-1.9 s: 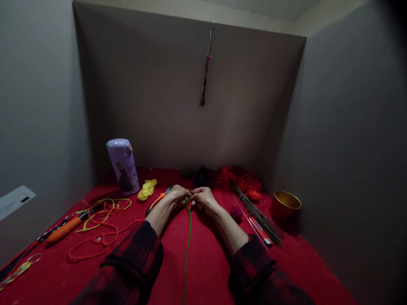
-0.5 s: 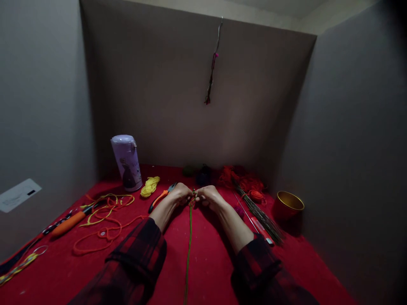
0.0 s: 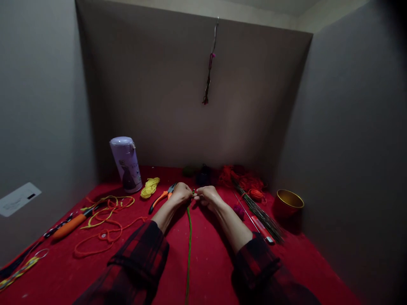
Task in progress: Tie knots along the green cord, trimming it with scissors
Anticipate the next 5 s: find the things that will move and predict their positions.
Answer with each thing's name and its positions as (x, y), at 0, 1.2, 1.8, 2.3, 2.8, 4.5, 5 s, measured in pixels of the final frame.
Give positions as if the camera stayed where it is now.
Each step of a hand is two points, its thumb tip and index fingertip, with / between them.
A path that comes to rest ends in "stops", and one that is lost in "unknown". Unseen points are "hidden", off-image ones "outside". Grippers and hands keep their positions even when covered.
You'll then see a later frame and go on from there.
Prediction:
right hand: (197, 194)/(198, 194) (195, 195)/(194, 198) (197, 194)/(195, 195) (195, 194)/(194, 196) (194, 194)/(197, 197) (193, 198)/(197, 201) (192, 198)/(197, 202)

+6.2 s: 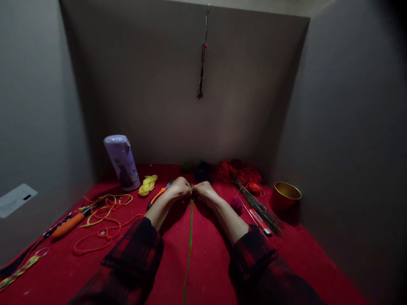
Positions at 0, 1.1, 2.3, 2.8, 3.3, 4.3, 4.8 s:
right hand: (192, 189)/(195, 193) (193, 192)/(198, 195) (196, 193)/(198, 197) (192, 204)/(193, 207) (192, 190)/(190, 193) (191, 191)/(195, 193) (193, 192)/(196, 193)

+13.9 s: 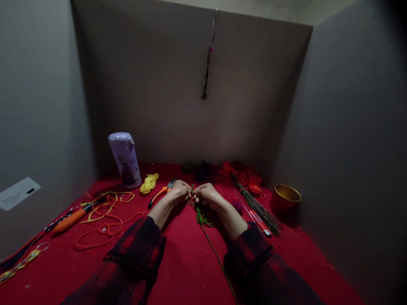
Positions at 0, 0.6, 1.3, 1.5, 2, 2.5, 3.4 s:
left hand: (195, 190)/(194, 193) (194, 193)/(192, 195) (190, 196)/(192, 197) (191, 197)/(192, 198) (191, 199)/(193, 197) (191, 200)/(192, 198) (189, 195)/(193, 196)

